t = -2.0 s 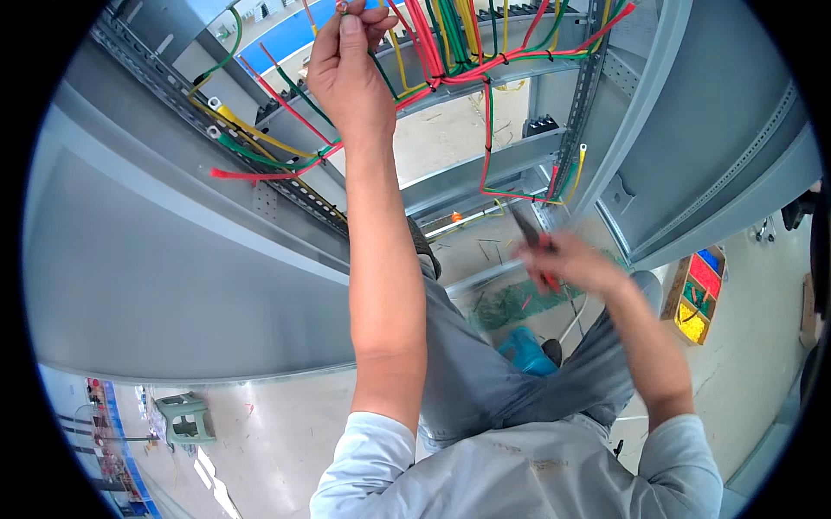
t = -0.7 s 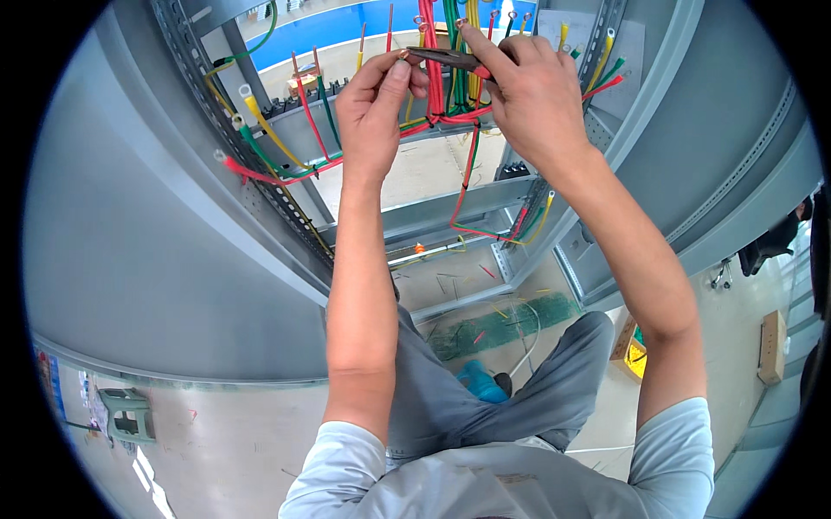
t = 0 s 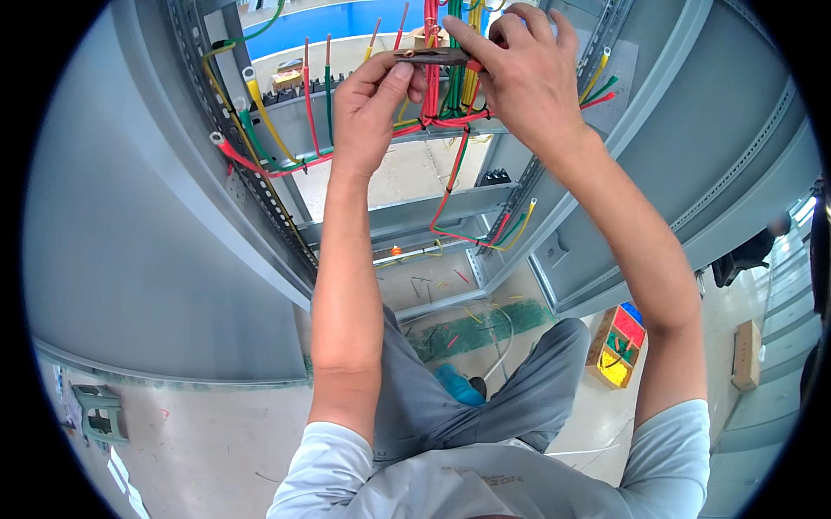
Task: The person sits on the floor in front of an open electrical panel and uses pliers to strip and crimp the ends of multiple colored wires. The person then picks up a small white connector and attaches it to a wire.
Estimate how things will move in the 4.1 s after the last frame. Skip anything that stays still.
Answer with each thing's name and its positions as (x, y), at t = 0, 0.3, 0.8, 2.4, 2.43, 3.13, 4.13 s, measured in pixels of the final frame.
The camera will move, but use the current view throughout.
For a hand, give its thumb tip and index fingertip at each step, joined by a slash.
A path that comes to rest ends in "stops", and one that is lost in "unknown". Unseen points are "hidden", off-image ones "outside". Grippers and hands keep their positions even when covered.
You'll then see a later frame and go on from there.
red and black needle-nose pliers: (454, 57) (460, 56) (475, 32) (449, 161) (448, 157) (450, 142) (457, 132)
thin green wire with looped end: (403, 78) (408, 78) (415, 65) (409, 51) stops
thin red wire: (401, 29) (401, 29) (401, 29) (410, 89) (408, 89) (407, 97) (411, 97)
left hand: (406, 66)/(423, 63) (410, 69)/(429, 60) (416, 61)/(427, 49) (406, 85)/(418, 75) (406, 85)/(419, 75) (416, 106)/(423, 87) (416, 109)/(436, 77)
right hand: (488, 62)/(452, 15) (494, 52)/(451, 22) (501, 24)/(495, 3) (454, 178)/(403, 186) (452, 172)/(401, 182) (450, 147)/(400, 170) (461, 150)/(477, 146)

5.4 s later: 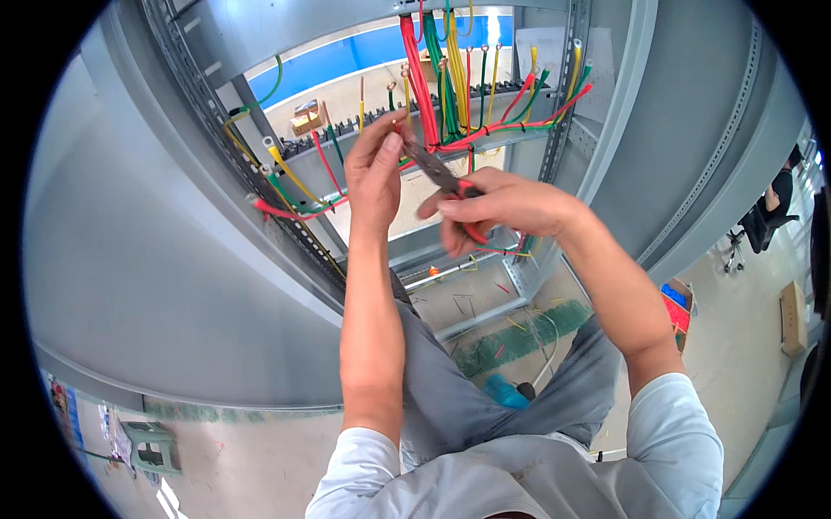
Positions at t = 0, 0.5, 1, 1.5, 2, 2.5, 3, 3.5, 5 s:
red and black needle-nose pliers: (448, 182) (468, 117) (467, 110) (448, 145) (402, 199) (444, 173) (448, 179) (442, 126) (482, 249)
thin red wire: (396, 132) (420, 103) (422, 104) (404, 119) (366, 154) (366, 120) (372, 113) (392, 108) (361, 112)
left hand: (396, 137)/(403, 112) (424, 113)/(428, 94) (426, 110)/(428, 90) (409, 126)/(412, 102) (389, 150)/(392, 115) (380, 119)/(380, 96) (380, 116)/(381, 91) (397, 113)/(398, 91) (355, 113)/(373, 100)
right hand: (440, 201)/(443, 218) (500, 138)/(496, 106) (501, 129)/(496, 105) (440, 189)/(456, 189) (401, 217)/(395, 246) (437, 195)/(440, 193) (450, 208)/(457, 199) (457, 144)/(472, 147) (479, 269)/(460, 278)

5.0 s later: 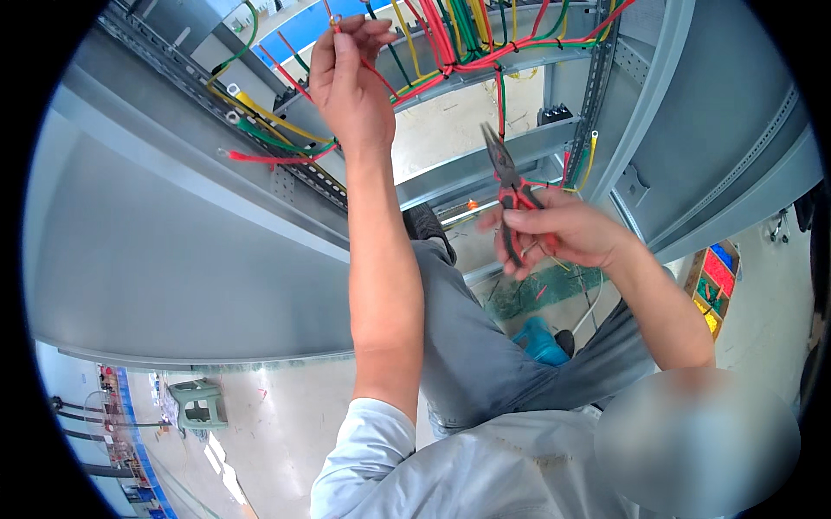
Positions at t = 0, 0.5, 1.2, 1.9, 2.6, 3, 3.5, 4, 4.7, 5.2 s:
red and black needle-nose pliers: (512, 188) (396, 102) (385, 96) (409, 65) (418, 70) (406, 81) (419, 68) (398, 87) (415, 98) (392, 79)
thin red wire: (343, 36) (343, 47) (338, 54) (348, 44) (359, 44) (352, 50) (357, 45) (346, 52) (331, 36) (336, 39)
left hand: (335, 40)/(356, 21) (343, 54)/(359, 35) (328, 63)/(367, 48) (340, 55)/(368, 33) (350, 54)/(373, 33) (333, 60)/(373, 47) (345, 56)/(379, 42) (339, 63)/(373, 51) (322, 45)/(350, 27) (333, 49)/(357, 35)
right hand: (507, 213)/(486, 222) (402, 108)/(367, 163) (395, 89)/(366, 141) (418, 93)/(445, 93) (418, 103)/(433, 108) (398, 102)/(405, 140) (416, 100)/(440, 110) (380, 115)/(407, 150) (409, 104)/(394, 146) (391, 82)/(377, 132)

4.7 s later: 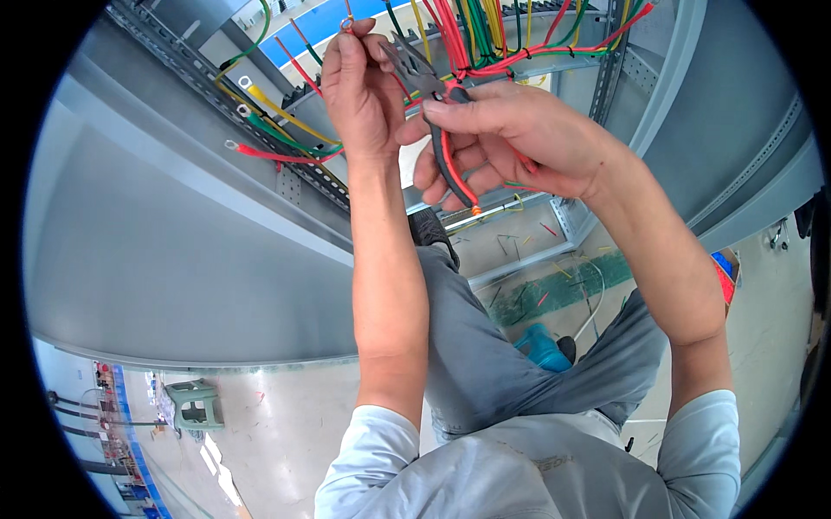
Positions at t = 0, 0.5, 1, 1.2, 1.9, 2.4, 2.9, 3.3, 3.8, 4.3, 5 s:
red and black needle-nose pliers: (438, 99) (415, 79) (399, 82) (398, 85) (422, 70) (412, 83) (443, 88) (400, 61) (397, 61) (400, 71) (397, 74)
thin red wire: (348, 32) (354, 35) (352, 45) (349, 50) (362, 40) (362, 42) (354, 26) (361, 27) (366, 39) (365, 52) (364, 54)
left hand: (339, 42)/(367, 24) (350, 46)/(375, 33) (342, 56)/(377, 45) (336, 58)/(379, 46) (351, 49)/(387, 34) (351, 45)/(381, 35) (347, 32)/(366, 17) (357, 39)/(373, 32) (354, 52)/(369, 41) (311, 75)/(372, 49) (328, 67)/(386, 54)
right hand: (432, 104)/(413, 147) (415, 81)/(398, 131) (402, 78)/(342, 131) (400, 83)/(363, 138) (408, 95)/(431, 125) (389, 94)/(408, 136) (431, 99)/(434, 140) (397, 65)/(373, 111) (403, 49)/(377, 111) (414, 65)/(387, 127) (399, 77)/(369, 138)

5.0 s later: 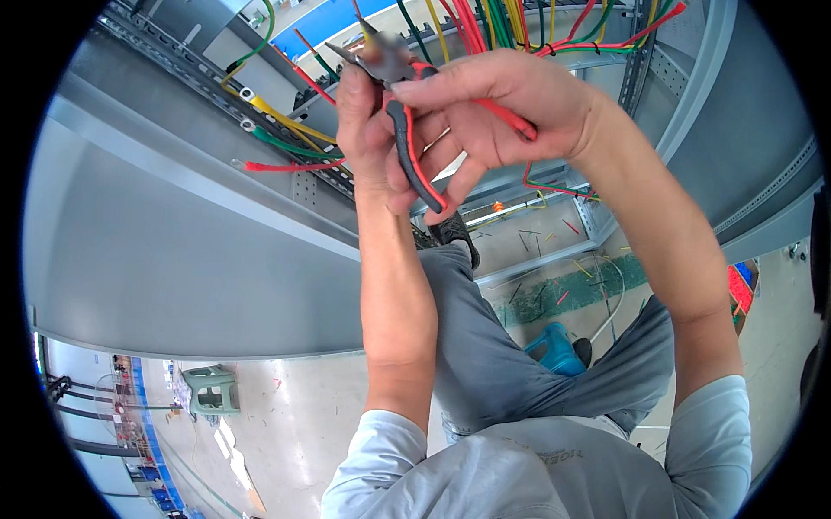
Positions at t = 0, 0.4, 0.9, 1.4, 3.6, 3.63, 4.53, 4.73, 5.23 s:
red and black needle-nose pliers: (404, 82) (398, 92) (402, 92) (404, 89) outside outside (585, 26) (601, 270) (600, 318)
thin red wire: (371, 56) (371, 65) (373, 63) (374, 62) (391, 30) (390, 31) (374, 31) (376, 16) outside
left hand: (332, 72)/(395, 55) (331, 67)/(398, 55) (340, 78)/(393, 62) (348, 75)/(397, 65) (406, 38)/(401, 4) (405, 40)/(398, 6) (391, 42)/(381, 20) (385, 24)/(374, 4) (376, 5)/outside
right hand: (405, 87)/(377, 151) (405, 101)/(374, 156) (380, 107)/(378, 168) (380, 110)/(388, 171) outside outside (556, 72)/(578, 65) (587, 286)/(591, 284) (590, 327)/(588, 327)

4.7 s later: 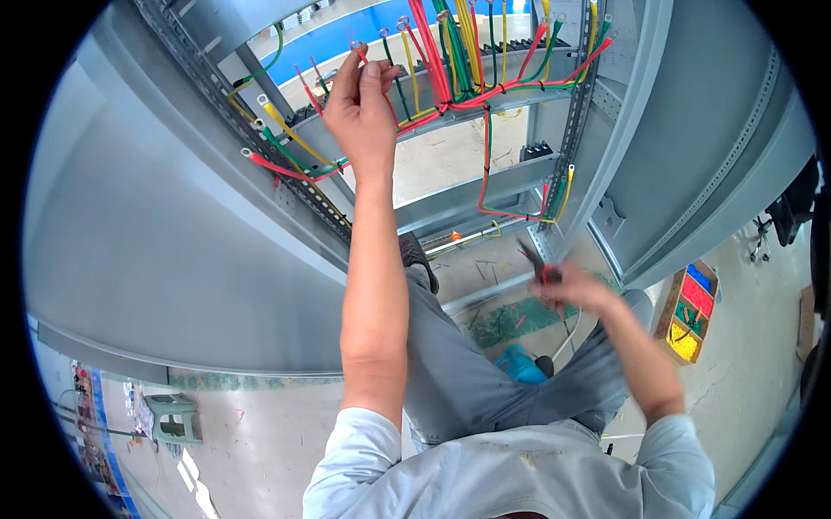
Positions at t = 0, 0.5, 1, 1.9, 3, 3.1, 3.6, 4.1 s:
red and black needle-nose pliers: (545, 275) (553, 329) (551, 333) (486, 232) (410, 127) (412, 127) (412, 132) (387, 151)
thin red wire: (364, 60) (357, 43) (357, 43) (363, 80) stops
thin yellow wire: (352, 67) (352, 67) (352, 67) (353, 83) (366, 98) (368, 99) (369, 105) (322, 123)
left hand: (368, 67)/(360, 49) (361, 50)/(355, 40) (362, 51)/(354, 41) (357, 89)/(361, 78) (375, 105)/(377, 84) (378, 105)/(379, 83) (381, 110)/(381, 86) (324, 130)/(334, 111)
right hand: (533, 289)/(538, 289) (544, 337)/(542, 339) (542, 340)/(540, 343) (481, 248)/(469, 250) (415, 136)/(393, 163) (417, 133)/(397, 161) (415, 139)/(397, 169) (385, 164)/(382, 196)

